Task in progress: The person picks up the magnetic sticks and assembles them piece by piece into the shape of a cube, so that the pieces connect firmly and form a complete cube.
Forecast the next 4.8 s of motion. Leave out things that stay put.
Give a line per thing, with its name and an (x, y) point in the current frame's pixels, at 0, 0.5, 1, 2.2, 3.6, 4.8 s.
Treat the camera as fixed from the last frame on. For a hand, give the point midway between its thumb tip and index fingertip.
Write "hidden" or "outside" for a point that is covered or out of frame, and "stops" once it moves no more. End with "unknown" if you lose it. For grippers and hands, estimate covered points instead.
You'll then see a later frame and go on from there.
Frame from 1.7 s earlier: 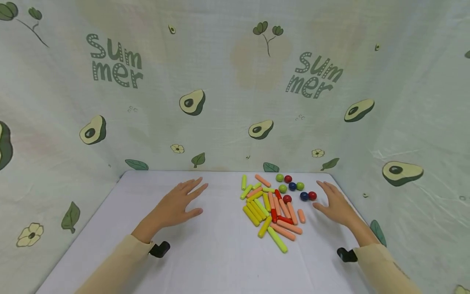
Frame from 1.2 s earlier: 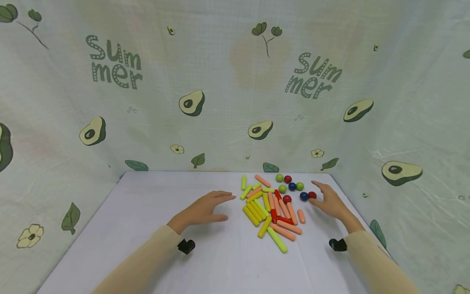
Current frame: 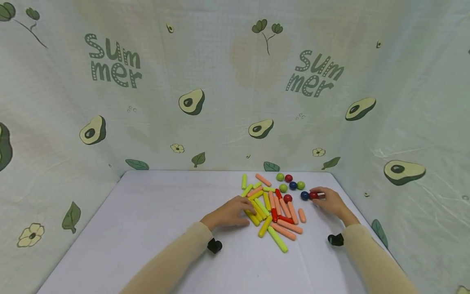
yellow magnetic stick: (252, 216) (250, 221) (243, 220) (231, 218) (228, 224) (222, 234)
red magnetic ball: (314, 196) (314, 198) (313, 196) (261, 216) (242, 220) (235, 219)
left hand: (254, 223) (251, 224) (244, 224) (232, 223) (228, 230) (232, 222)
right hand: (315, 198) (317, 200) (314, 197) (261, 219) (244, 223) (236, 222)

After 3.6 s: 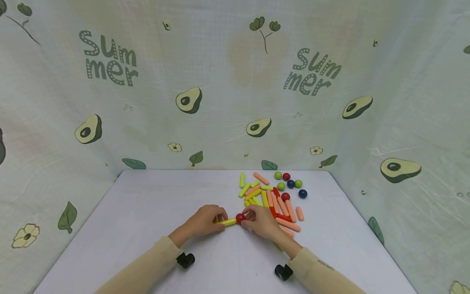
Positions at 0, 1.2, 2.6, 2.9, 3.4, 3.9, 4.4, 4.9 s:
yellow magnetic stick: (226, 223) (220, 233) stops
red magnetic ball: (240, 218) (233, 218) (225, 217) (224, 217) stops
lime green magnetic stick: (276, 238) (276, 238) (276, 238) (274, 236) (264, 224) (245, 215) (236, 217) (235, 217)
left hand: (226, 228) (230, 221) (226, 219) stops
right hand: (242, 221) (235, 221) (269, 232) (273, 238) (263, 227) (243, 218) (235, 219) (236, 219)

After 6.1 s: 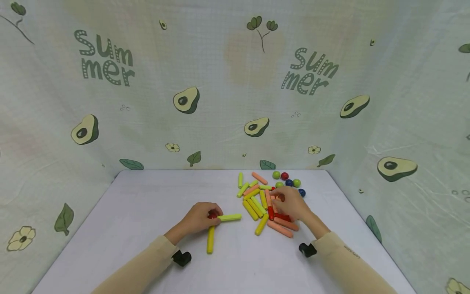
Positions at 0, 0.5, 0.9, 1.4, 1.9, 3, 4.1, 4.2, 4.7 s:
yellow magnetic stick: (211, 239) (210, 239) (209, 240) (209, 239) (210, 239) (210, 243) (217, 257) stops
red magnetic ball: (212, 215) (212, 215) (211, 214) (210, 215) (211, 215) (208, 217) (202, 242) stops
lime green magnetic stick: (230, 218) (230, 218) (229, 218) (229, 218) (229, 218) (224, 218) (214, 227) stops
dark blue magnetic ball: (302, 193) (302, 193) (302, 195) (278, 197) (251, 213) (239, 211) (227, 213) (226, 213) (220, 212)
right hand: (273, 200) (304, 194) (304, 197) (278, 199) (250, 216) (239, 214) (227, 216) (227, 216) (242, 214)

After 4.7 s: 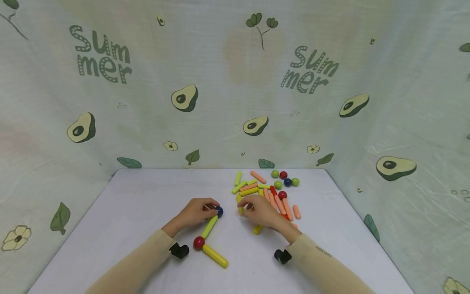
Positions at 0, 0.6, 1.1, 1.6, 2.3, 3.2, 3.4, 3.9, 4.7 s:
red magnetic ball: (199, 243) (199, 245) (199, 246) (201, 246) (202, 248) (202, 250) (200, 252) stops
lime green magnetic stick: (210, 227) (207, 227) (207, 228) (207, 228) (208, 229) (207, 232) (205, 233) stops
dark blue magnetic ball: (219, 212) (214, 210) (213, 211) (213, 211) (213, 212) (210, 212) (209, 212) (207, 212) (205, 212)
yellow magnetic stick: (258, 229) (260, 224) (258, 224) (244, 216) (229, 215) (225, 214) stops
right hand: (241, 213) (260, 223) (259, 227) (245, 219) (229, 218) (226, 217) (225, 217) (241, 209) (283, 196)

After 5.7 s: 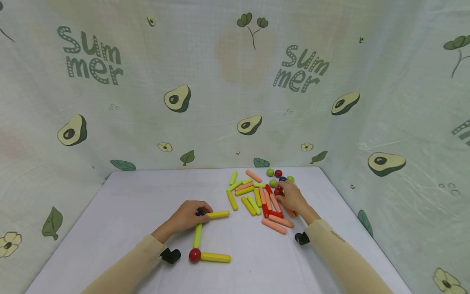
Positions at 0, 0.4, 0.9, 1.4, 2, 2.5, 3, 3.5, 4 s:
red magnetic ball: (195, 255) (195, 255) (195, 255) (193, 258) (192, 259) (190, 263) (189, 263) (193, 266) (193, 267)
lime green magnetic stick: (198, 235) (198, 235) (198, 235) (197, 238) (195, 238) (191, 241) (189, 242) (187, 245) (187, 247)
dark blue magnetic ball: (201, 212) (200, 213) (200, 213) (200, 214) (198, 214) (192, 220) (186, 226) (182, 228) (181, 229)
yellow magnetic stick: (217, 215) (218, 214) (218, 215) (218, 217) (217, 219) (210, 220) (203, 221) (199, 219) (197, 220)
red magnetic ball: (278, 191) (279, 188) (244, 212) (235, 216) (231, 217) (226, 216) (222, 214) (214, 209) (212, 209)
yellow magnetic stick: (232, 201) (232, 201) (232, 201) (232, 201) (232, 201) (232, 201) (232, 201) (232, 202) (229, 213)
left hand: (211, 219) (211, 219) (211, 220) (212, 221) (211, 220) (222, 219) (218, 217) (211, 212) (209, 211)
right hand: (278, 195) (277, 192) (243, 215) (233, 219) (231, 221) (227, 220) (234, 208) (235, 205) (234, 218)

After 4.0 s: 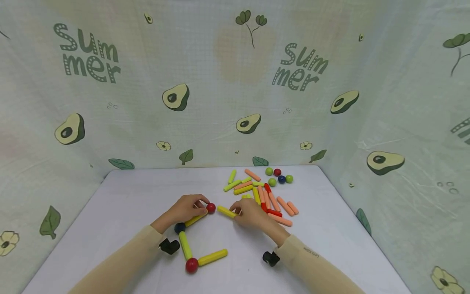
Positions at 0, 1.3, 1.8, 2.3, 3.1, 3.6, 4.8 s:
yellow magnetic stick: (212, 257) (228, 254) (227, 255) stops
red magnetic ball: (192, 265) (212, 270) (211, 271) (216, 276) stops
lime green magnetic stick: (185, 246) (197, 255) (196, 256) (199, 262) stops
dark blue magnetic ball: (180, 228) (183, 241) (182, 242) (184, 248) stops
yellow magnetic stick: (195, 219) (195, 226) (193, 226) (195, 230) stops
green magnetic ball: (289, 179) (289, 179) (289, 179) (289, 179) (289, 179) (289, 179) (242, 216)
right hand: (233, 217) (227, 213) (225, 213) (226, 214) (263, 189) (291, 180) (243, 219)

